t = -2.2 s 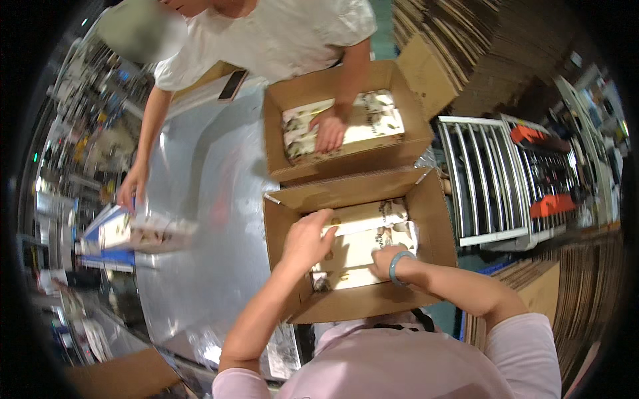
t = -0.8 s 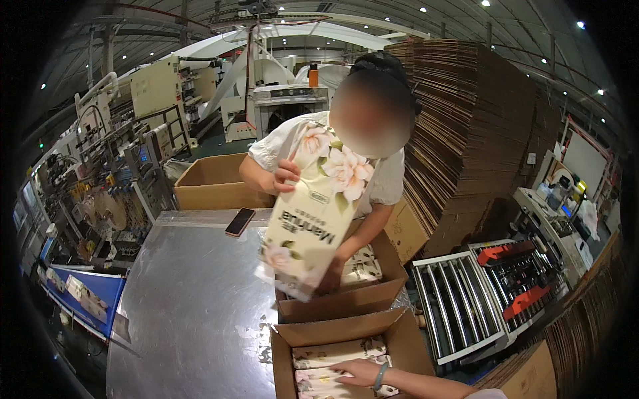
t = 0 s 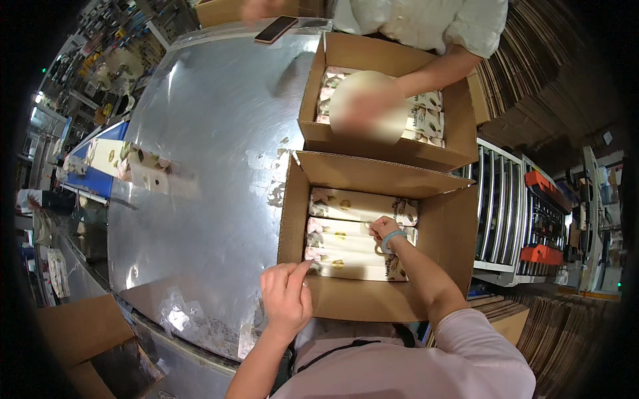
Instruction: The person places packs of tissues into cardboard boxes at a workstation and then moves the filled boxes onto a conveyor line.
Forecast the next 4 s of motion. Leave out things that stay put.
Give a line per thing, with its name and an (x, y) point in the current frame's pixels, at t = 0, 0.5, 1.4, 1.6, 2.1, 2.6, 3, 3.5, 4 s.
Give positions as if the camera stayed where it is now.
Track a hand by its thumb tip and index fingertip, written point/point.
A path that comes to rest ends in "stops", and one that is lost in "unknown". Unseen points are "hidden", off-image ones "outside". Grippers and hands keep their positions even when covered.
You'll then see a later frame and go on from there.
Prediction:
cream floral tissue pack: (135, 165) (135, 165) (135, 165) (127, 156) (220, 195) (235, 179) (230, 184) (239, 185) (237, 183)
cream floral tissue pack: hidden (71, 161) (71, 161) (71, 161) (71, 161) (144, 155) (177, 200) (202, 202) (198, 201)
cream floral tissue pack: hidden hidden hidden (52, 170) (52, 170) (52, 170) (52, 170) (110, 174) (137, 222)
left hand: (301, 282)/(307, 266) (339, 265)/(310, 214) (217, 270)/(180, 242) (159, 158)/(141, 143) (197, 228)/(192, 183) (152, 137)/(148, 135) (204, 228)/(195, 208) (113, 153)/(110, 156) (154, 206)/(163, 201)
right hand: (371, 225)/(374, 226) (343, 245)/(325, 241) (351, 208)/(353, 194) (374, 210)/(376, 202) (216, 216)/(237, 172) (220, 187)/(239, 159) (219, 185)/(232, 157) (228, 188)/(240, 165) (230, 185)/(240, 175)

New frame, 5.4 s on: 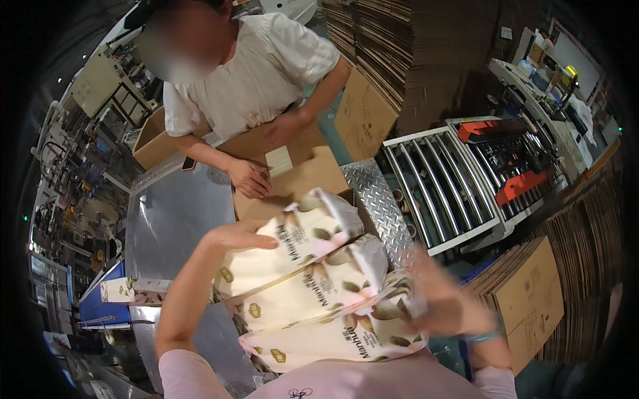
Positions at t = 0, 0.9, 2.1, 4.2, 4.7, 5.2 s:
brown cardboard box: (304, 270) (304, 270) (321, 268) (546, 162) stops
brown cardboard box: (529, 294) (529, 294) (529, 294) (526, 311) (523, 307) (521, 295)
cream floral tissue pack: (334, 339) (321, 305) hidden hidden hidden hidden
cream floral tissue pack: (310, 291) (313, 276) hidden hidden hidden hidden
cream floral tissue pack: (285, 246) (302, 249) hidden hidden hidden hidden
left hand: (282, 243)/(284, 228) (256, 291)/(230, 270) (303, 284)/(302, 271) (379, 260)/(373, 267) (375, 255)/(369, 255) (339, 284)/(338, 283)
right hand: (396, 320)/(397, 265) (392, 290)/(390, 234) (369, 241)/(375, 249) (499, 323)/(498, 324) (504, 322)/(506, 332) (484, 314)/(493, 308)

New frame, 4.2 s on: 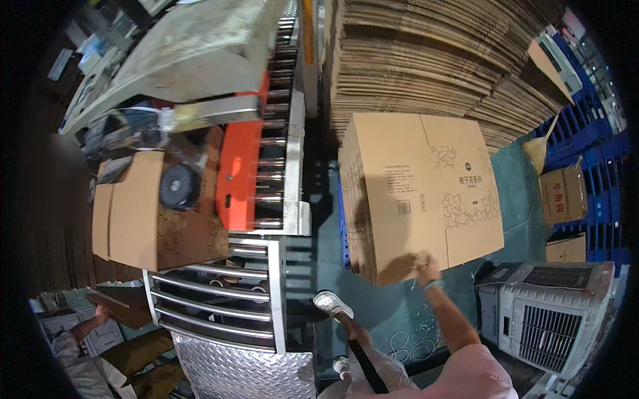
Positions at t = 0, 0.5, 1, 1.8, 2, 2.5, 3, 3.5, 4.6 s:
brown cardboard box: (424, 195) (416, 194) (400, 210) hidden hidden outside outside outside outside
right hand: (416, 263)/(417, 260) (419, 248)/(434, 246) (391, 278)/(391, 262) unknown

